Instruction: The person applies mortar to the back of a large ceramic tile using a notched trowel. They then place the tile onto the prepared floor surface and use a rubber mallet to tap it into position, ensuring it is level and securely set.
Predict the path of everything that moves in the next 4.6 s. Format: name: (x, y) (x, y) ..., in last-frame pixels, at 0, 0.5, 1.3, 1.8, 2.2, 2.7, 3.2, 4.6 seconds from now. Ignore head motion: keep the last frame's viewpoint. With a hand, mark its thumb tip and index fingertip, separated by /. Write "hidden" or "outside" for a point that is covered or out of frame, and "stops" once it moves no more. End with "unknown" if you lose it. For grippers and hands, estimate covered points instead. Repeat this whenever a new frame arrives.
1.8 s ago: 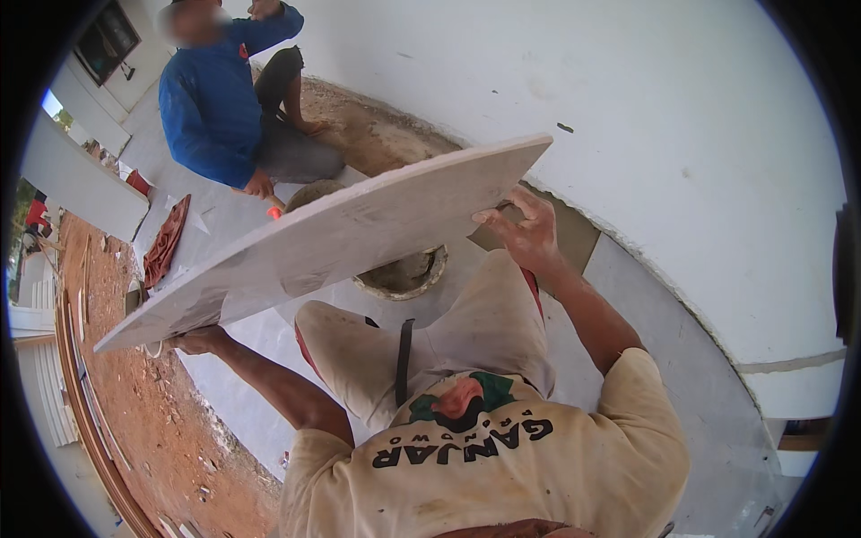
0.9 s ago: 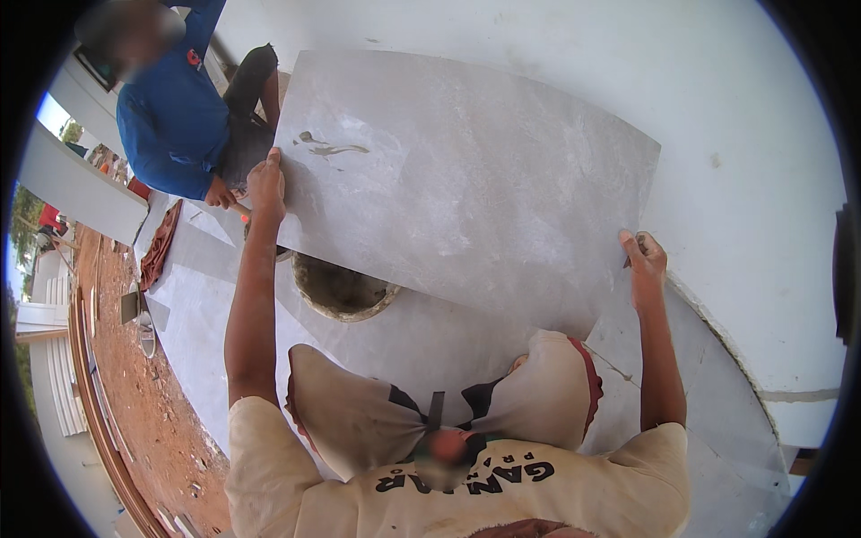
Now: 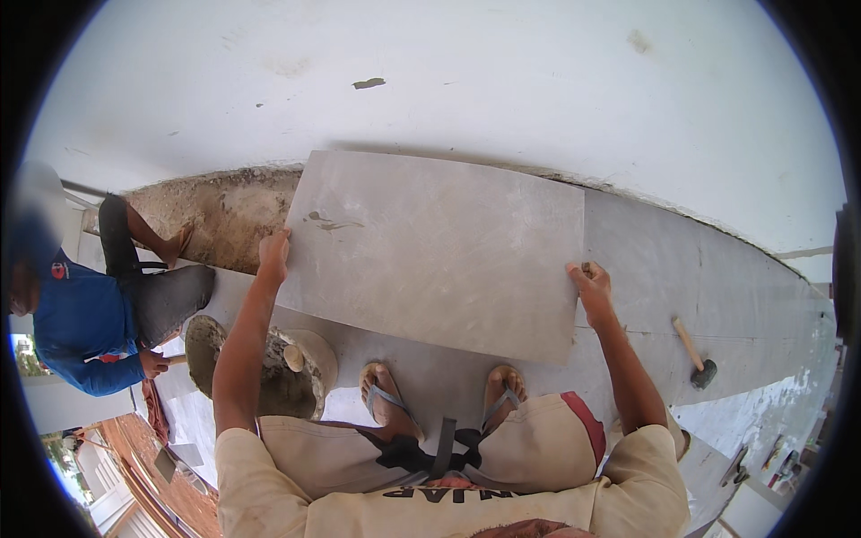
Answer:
left hand: (286, 227)/(283, 240) (303, 238)/(298, 248) (304, 236)/(299, 246) (306, 235)/(300, 248) (307, 233)/(301, 244) (308, 232)/(307, 239) (307, 228)/(308, 234) (325, 230)/(311, 244)
right hand: (569, 266)/(574, 278) (541, 259)/(549, 271) (530, 249)/(542, 260) (528, 251)/(540, 260) (530, 246)/(537, 258) (538, 256)/(538, 257) (538, 261)/(538, 260) (541, 263)/(543, 261)

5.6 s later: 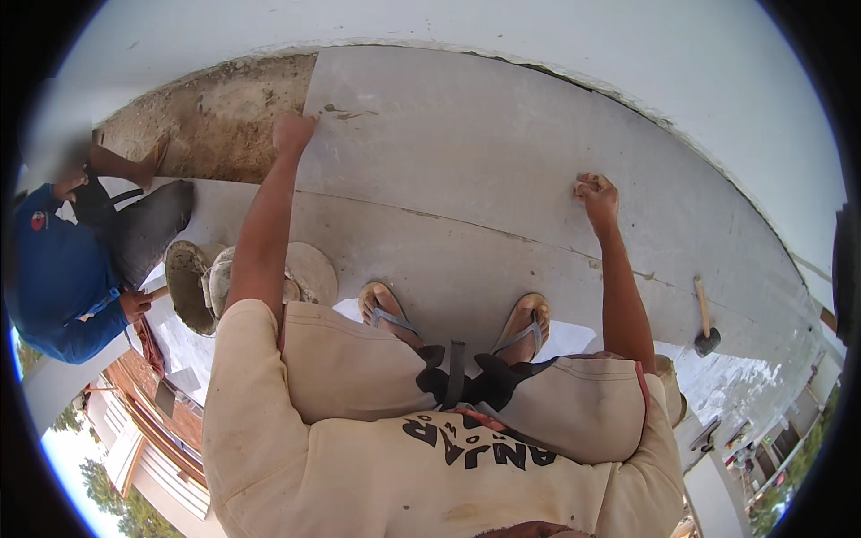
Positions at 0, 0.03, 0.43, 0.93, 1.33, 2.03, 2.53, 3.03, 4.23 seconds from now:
rubber mallet with wooden handle: (705, 325) (705, 325) (705, 325) (706, 325) (695, 323) (742, 284) (652, 166) (567, 190) (553, 221)
left hand: (321, 118)/(302, 119) (323, 119)/(303, 117) (429, 152)/(415, 105) (442, 171)/(424, 113) (449, 172)/(426, 113) (451, 172)/(426, 113) (454, 172)/(429, 113) (455, 171)/(429, 113) (459, 210)/(454, 140)
right hand: (584, 184)/(588, 179) (593, 185)/(598, 180) (697, 268)/(694, 275) (702, 277)/(694, 284) (686, 295)/(685, 296) (698, 286)/(701, 281) (630, 199)/(631, 192) (558, 218)/(563, 217) (562, 242)/(571, 238)

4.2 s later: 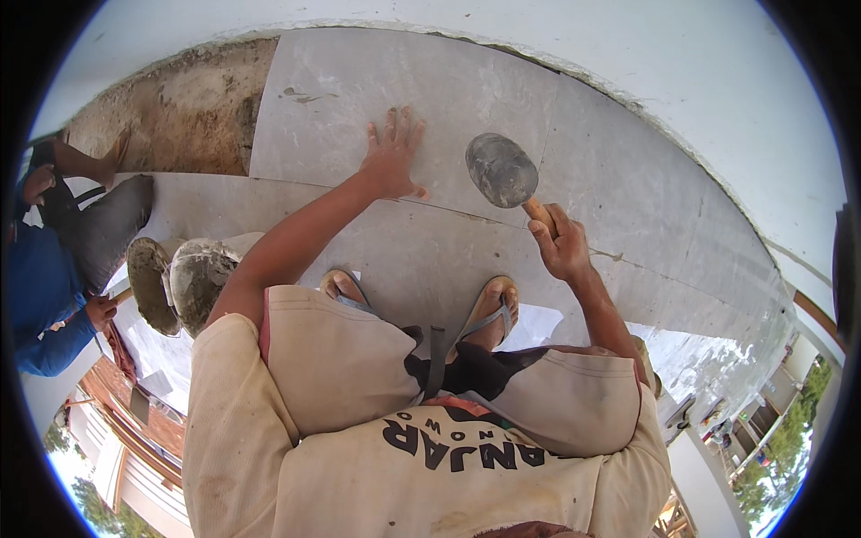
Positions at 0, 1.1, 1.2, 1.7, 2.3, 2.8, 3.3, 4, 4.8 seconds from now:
rubber mallet with wooden handle: (522, 199) (289, 63) (254, 69) (265, 65) (292, 26) (288, 23) (295, 23) (476, 64) (439, 48)
left hand: (424, 191)/(420, 119) (411, 140)/(382, 98) (411, 142)/(382, 101) (414, 146)/(384, 105) (422, 114)/(379, 76) (417, 107)/(374, 71) (419, 114)/(379, 75) (412, 107)/(370, 68) (418, 105)/(375, 66)
right hand: (530, 221)/(540, 218) (385, 88)/(400, 73) (339, 91)/(353, 75) (325, 83)/(341, 74) (341, 54)/(360, 49) (336, 41)/(355, 36) (337, 56)/(356, 52) (501, 102)/(516, 98) (468, 91)/(483, 85)

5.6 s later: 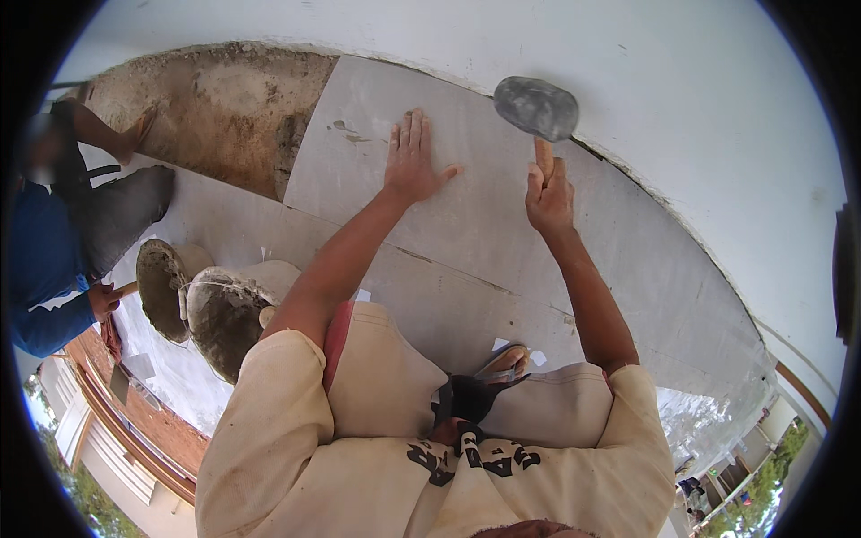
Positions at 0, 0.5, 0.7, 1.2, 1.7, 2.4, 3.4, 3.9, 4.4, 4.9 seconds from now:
rubber mallet with wooden handle: (541, 136) (557, 175) (622, 155) (535, 62) (353, 61) (350, 103) (651, 220) (617, 251) (560, 248) (613, 267)
left hand: (457, 167)/(421, 117) (460, 165)/(425, 116) (449, 172)/(412, 124) (456, 165)/(418, 118) (459, 169)/(423, 125) (445, 162)/(439, 123) (484, 224)/(473, 167) unknown
right hand: (525, 163)/(538, 159) (553, 203)/(565, 206) (594, 199)/(597, 198) (532, 119)/(544, 116) (382, 95)/(401, 86) (368, 123)/(388, 114) (617, 240)/(619, 241) (586, 259)/(587, 259) (563, 266)/(566, 266) (595, 294)/(590, 288)

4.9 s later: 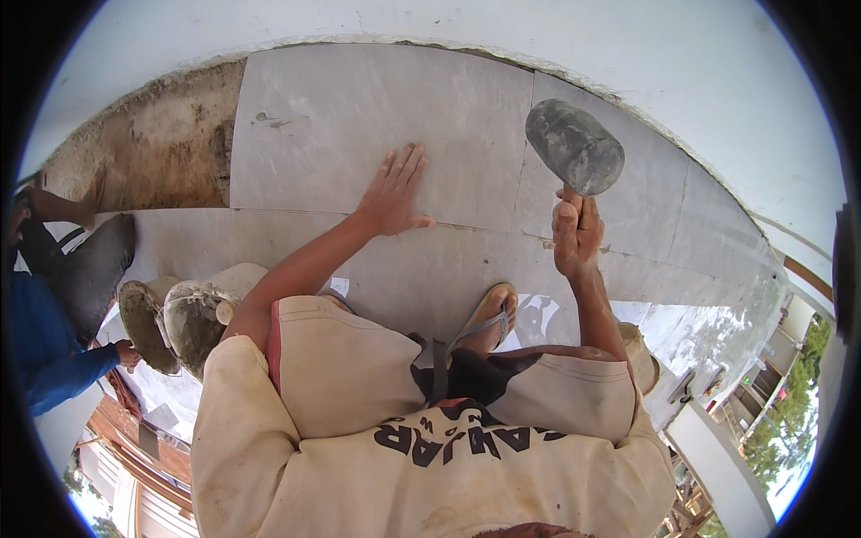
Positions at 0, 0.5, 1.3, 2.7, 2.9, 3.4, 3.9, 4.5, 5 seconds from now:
rubber mallet with wooden handle: (574, 172) (532, 197) (499, 195) (230, 119) (267, 153) (239, 124) (267, 62) (387, 104) (467, 122)
right hand: (560, 204)/(556, 201) (518, 223)/(524, 209) (499, 230)/(507, 211) (258, 136)/(274, 119) (283, 154)/(296, 137) (272, 133)/(289, 118) (286, 89)/(308, 79) (405, 113)/(424, 107) (488, 152)/(502, 145)

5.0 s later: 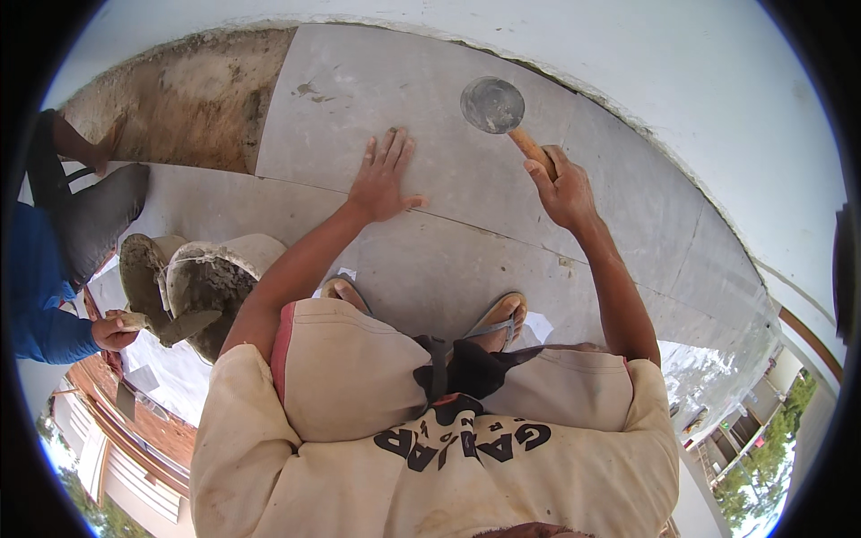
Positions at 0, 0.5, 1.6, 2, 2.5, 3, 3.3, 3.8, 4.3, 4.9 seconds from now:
rubber mallet with wooden handle: (511, 129) (523, 150) (570, 176) (546, 168) (576, 195) (575, 256) (567, 256) (577, 267) (579, 256) (555, 235)
right hand: (528, 161)/(539, 157) (530, 205)/(541, 193) (556, 206)/(564, 199) (548, 201)/(555, 194) (569, 230)/(569, 234) (567, 285)/(569, 287) (563, 287)/(566, 290) (566, 286)/(569, 291) (572, 282)/(574, 287) (554, 266)/(558, 263)

